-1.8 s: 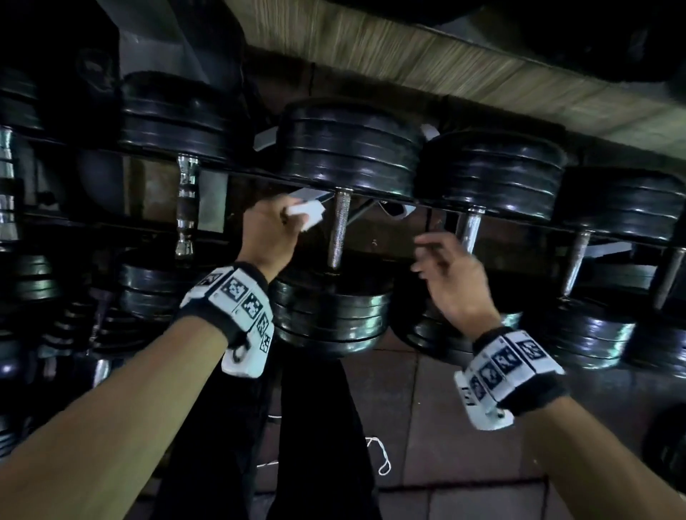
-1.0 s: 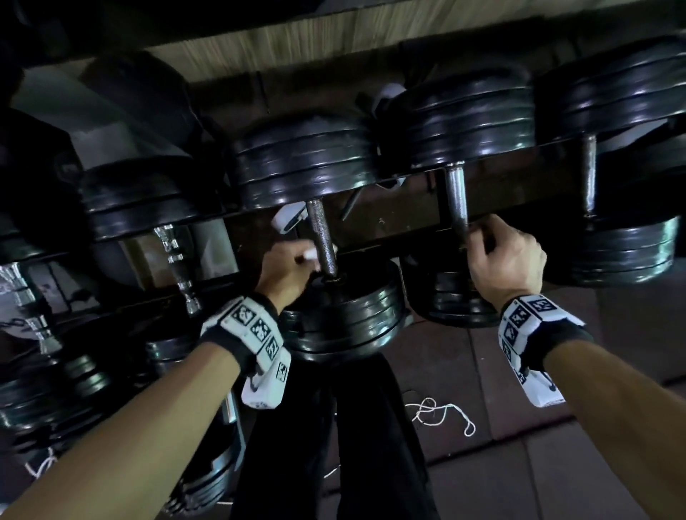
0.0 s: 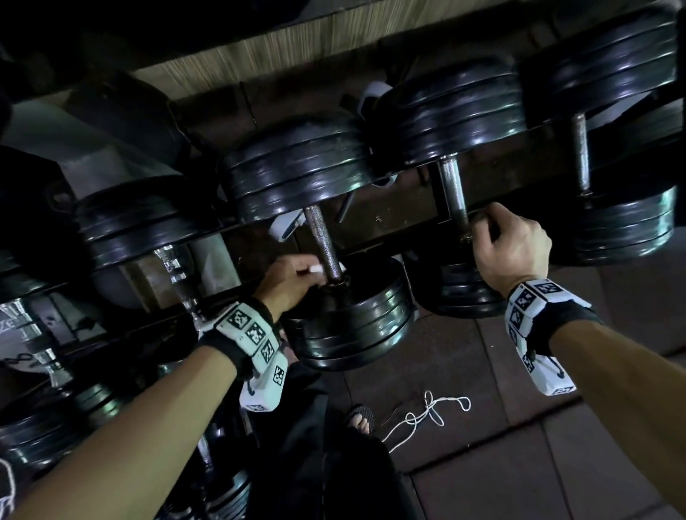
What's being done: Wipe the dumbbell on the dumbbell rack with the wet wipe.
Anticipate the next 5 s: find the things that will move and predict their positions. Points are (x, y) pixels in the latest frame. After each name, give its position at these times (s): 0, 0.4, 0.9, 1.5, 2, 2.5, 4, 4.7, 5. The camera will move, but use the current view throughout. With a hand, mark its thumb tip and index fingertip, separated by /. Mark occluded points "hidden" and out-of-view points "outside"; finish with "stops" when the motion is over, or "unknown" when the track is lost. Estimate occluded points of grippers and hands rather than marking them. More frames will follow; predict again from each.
white wet wipe: (318, 270) (300, 231) (308, 252) (314, 273) (325, 268) (338, 280) (482, 225) (484, 230) (485, 232)
left hand: (320, 273)/(319, 263) (301, 238)/(301, 218) (306, 252)/(308, 234) (314, 268)/(322, 260) (322, 271)/(331, 268) (332, 283)/(343, 269) (381, 265)/(376, 274) stops
right hand: (483, 219)/(491, 231) (480, 219)/(483, 227) (480, 220)/(483, 227) (482, 219)/(487, 230) (481, 219)/(484, 229) (477, 221)/(481, 231) (479, 228)/(477, 229) (466, 226)/(470, 228) (482, 236)/(477, 239)

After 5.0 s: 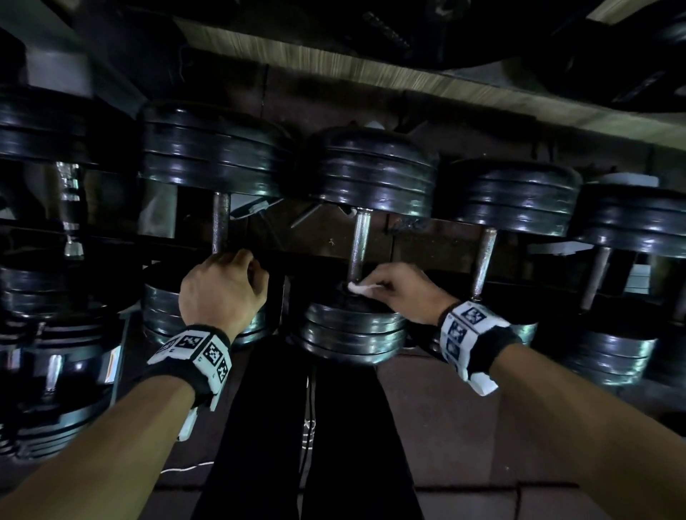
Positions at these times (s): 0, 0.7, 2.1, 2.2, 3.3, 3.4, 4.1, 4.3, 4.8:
white wet wipe: (363, 288) (369, 280) (326, 268) (336, 271) (345, 281) (354, 285) (371, 231) (375, 217) (363, 219)
left hand: (254, 273)/(245, 279) (253, 271)/(245, 280) (326, 265)/(328, 268) (336, 270)/(333, 279) (348, 284)/(352, 279) (357, 287)/(359, 282) (327, 269)/(342, 266) stops
right hand: (358, 290)/(356, 291) (365, 281)/(367, 279) (382, 282)/(373, 281) (382, 283)/(372, 281) (375, 284)/(367, 276) (368, 288)/(362, 271) (369, 222)/(362, 230) (374, 223)/(367, 233) (374, 237)/(356, 218)

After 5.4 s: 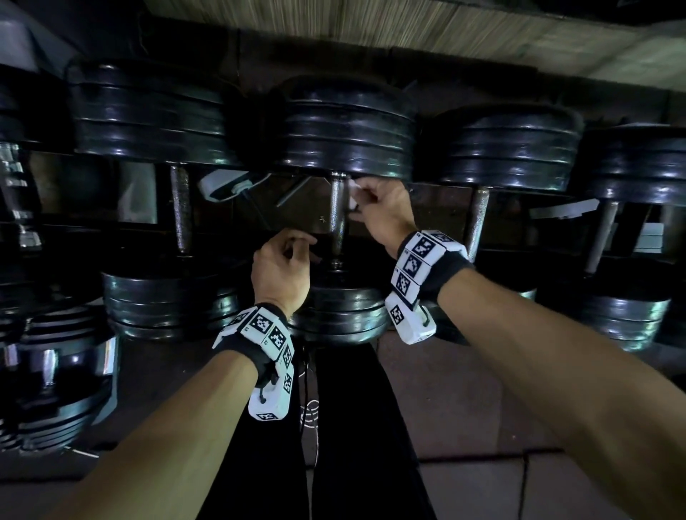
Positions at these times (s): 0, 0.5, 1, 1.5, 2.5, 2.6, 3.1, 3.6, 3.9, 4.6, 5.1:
white wet wipe: (353, 193) (328, 189) (354, 190) (302, 196) (324, 187) (327, 188) (310, 197) (332, 181) (359, 207) (333, 184) (362, 214)
left hand: (299, 242)/(318, 243) (299, 242)/(318, 244) (299, 242)/(318, 244) (303, 235)/(316, 234) (327, 178)/(327, 198) (328, 184)/(331, 193) (301, 194)/(303, 194) (330, 191)/(333, 182) (344, 211)/(351, 196) (330, 188)/(332, 182) (293, 225)/(296, 220)
right hand: (354, 187)/(347, 193) (345, 208)/(322, 190) (352, 183)/(350, 194) (317, 200)/(307, 191) (355, 220)/(347, 225) (355, 220)/(347, 226) (366, 223)/(356, 227) (364, 224)/(355, 227) (365, 222)/(357, 226) (366, 221)/(358, 222) (367, 207)/(366, 209)

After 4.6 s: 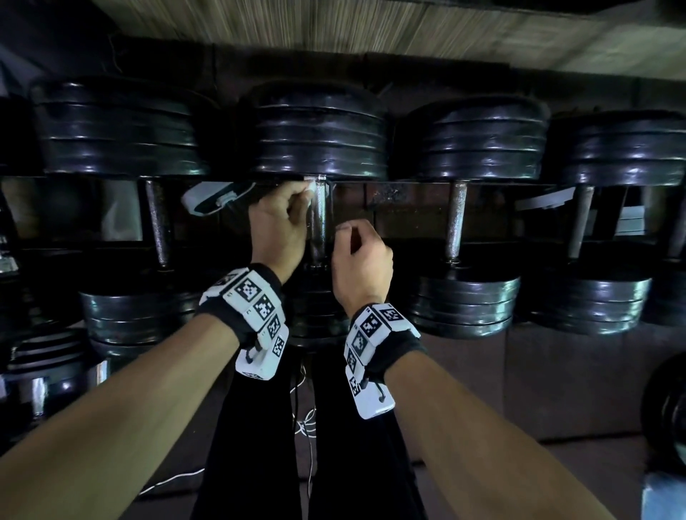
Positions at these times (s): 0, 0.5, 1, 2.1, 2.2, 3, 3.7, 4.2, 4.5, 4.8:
white wet wipe: (310, 188) (342, 216) (337, 206) (338, 233) (336, 220) (337, 237) (337, 245) (322, 247) (310, 207) (314, 226)
left hand: (307, 192)/(310, 185) (273, 231)/(275, 226) (179, 257)/(179, 252) (181, 261)/(180, 259) (181, 260)/(181, 259) (182, 258)/(182, 259) (181, 261)/(178, 260) stops
right hand: (345, 222)/(338, 224) (346, 208)/(346, 210) (338, 212)/(329, 207) (338, 234)/(326, 233) (336, 228)/(326, 233) (338, 244)/(337, 251) (340, 238)/(336, 231) (328, 245)/(318, 241) (319, 222)/(306, 214) (318, 222)/(309, 217)

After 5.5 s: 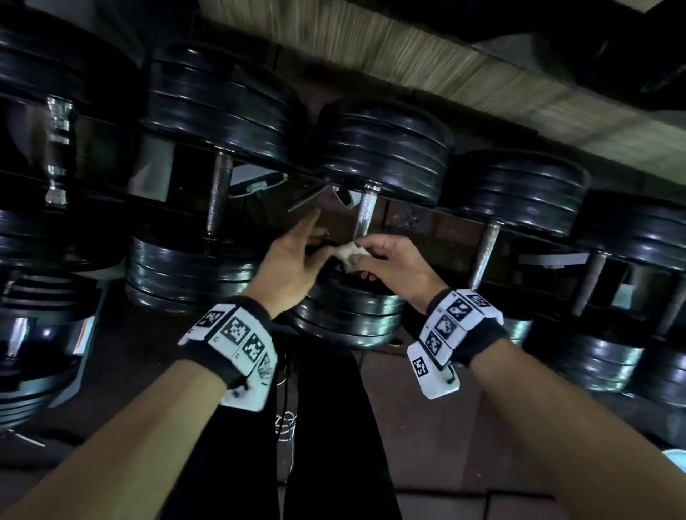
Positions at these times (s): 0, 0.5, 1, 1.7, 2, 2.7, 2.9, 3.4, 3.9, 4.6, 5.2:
white wet wipe: (349, 255) (351, 197) (355, 198) (339, 251) (350, 207) (345, 214) (346, 214) (339, 239) (350, 210) (347, 252) (517, 292)
left hand: (333, 249)/(329, 222) (351, 200)/(354, 204) (354, 201)/(362, 207) (338, 250)/(344, 255) (352, 214)/(366, 206) (347, 214)/(354, 203) (346, 215)/(356, 207) (339, 236)/(341, 237) (354, 213)/(360, 212) (347, 251)/(350, 260) (521, 298)/(522, 289)
right hand: (353, 258)/(351, 249) (503, 284)/(492, 282) (515, 291)/(497, 294) (518, 292)/(500, 294) (518, 291)/(501, 293) (518, 292)/(499, 295) (518, 292)/(501, 294) (518, 292)/(500, 294) (515, 293)/(496, 296) (516, 291)/(498, 298) (524, 291)/(514, 285)

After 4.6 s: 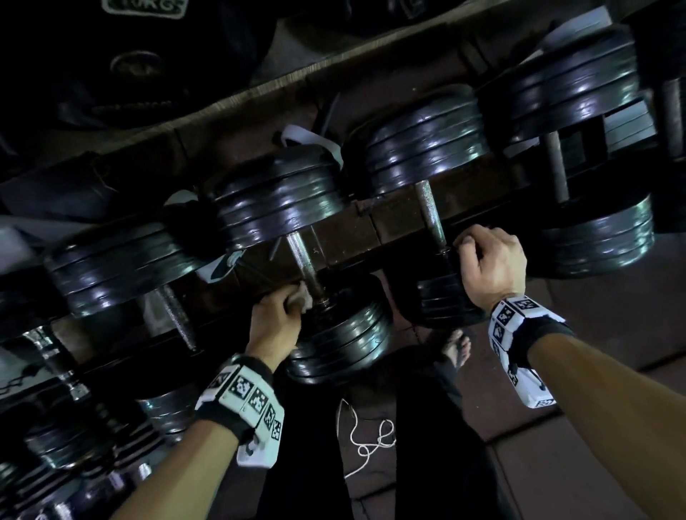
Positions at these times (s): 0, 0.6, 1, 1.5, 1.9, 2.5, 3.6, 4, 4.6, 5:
white wet wipe: (303, 297) (466, 241) (524, 228) (511, 240) (493, 243) (476, 255) (506, 249) (508, 259) (465, 223) (451, 236)
left hand: (303, 295)/(310, 301) (472, 246)/(469, 236) (515, 228)/(507, 225) (499, 231)/(497, 232) (479, 241)/(474, 236) (462, 250)/(460, 246) (504, 260)/(497, 250) (515, 263)/(509, 241) (432, 249)/(431, 246) (427, 251)/(424, 248)
right hand: (470, 236)/(462, 248) (470, 237)/(463, 234) (532, 211)/(526, 214) (511, 229)/(500, 209) (515, 220)/(490, 205) (505, 229)/(508, 209) (518, 253)/(504, 235) (514, 267)/(501, 263) (469, 223)/(465, 220) (447, 241)/(445, 240)

